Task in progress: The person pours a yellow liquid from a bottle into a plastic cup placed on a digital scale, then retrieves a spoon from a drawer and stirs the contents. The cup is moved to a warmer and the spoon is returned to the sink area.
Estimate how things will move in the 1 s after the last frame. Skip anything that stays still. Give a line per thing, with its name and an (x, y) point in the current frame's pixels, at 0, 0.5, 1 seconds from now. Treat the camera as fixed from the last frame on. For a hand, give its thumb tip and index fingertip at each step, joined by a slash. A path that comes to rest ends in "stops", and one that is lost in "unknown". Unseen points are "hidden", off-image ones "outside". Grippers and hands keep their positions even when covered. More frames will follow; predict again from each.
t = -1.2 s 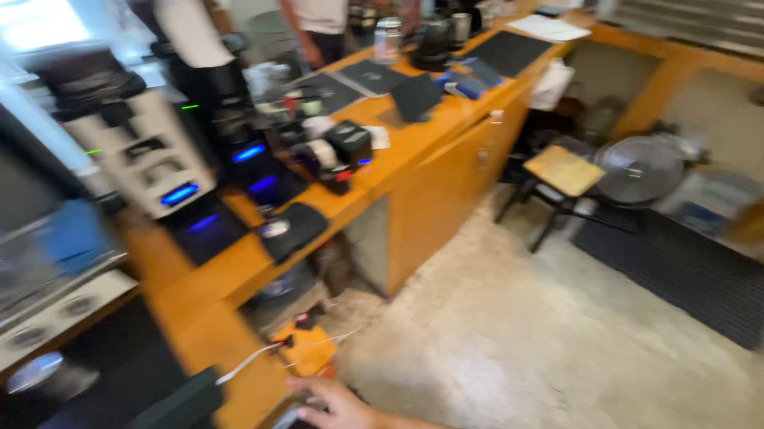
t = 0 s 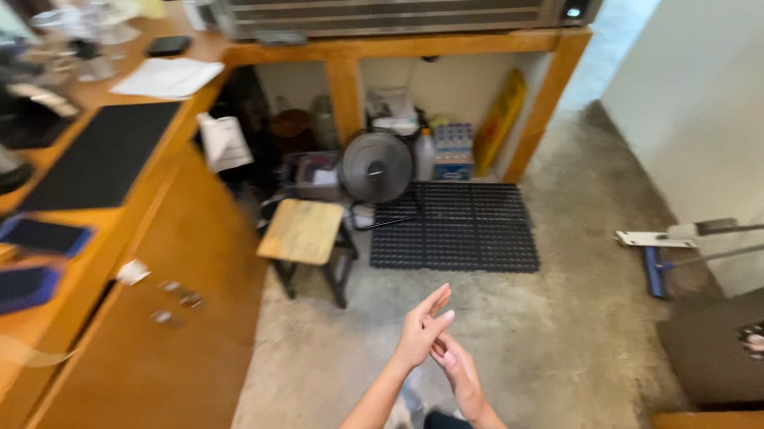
left hand: (451, 314)/(447, 284) (497, 241)/(506, 237) (515, 153)/(522, 151)
right hand: (452, 355)/(431, 324) (537, 247)/(514, 248) (539, 176)/(522, 181)

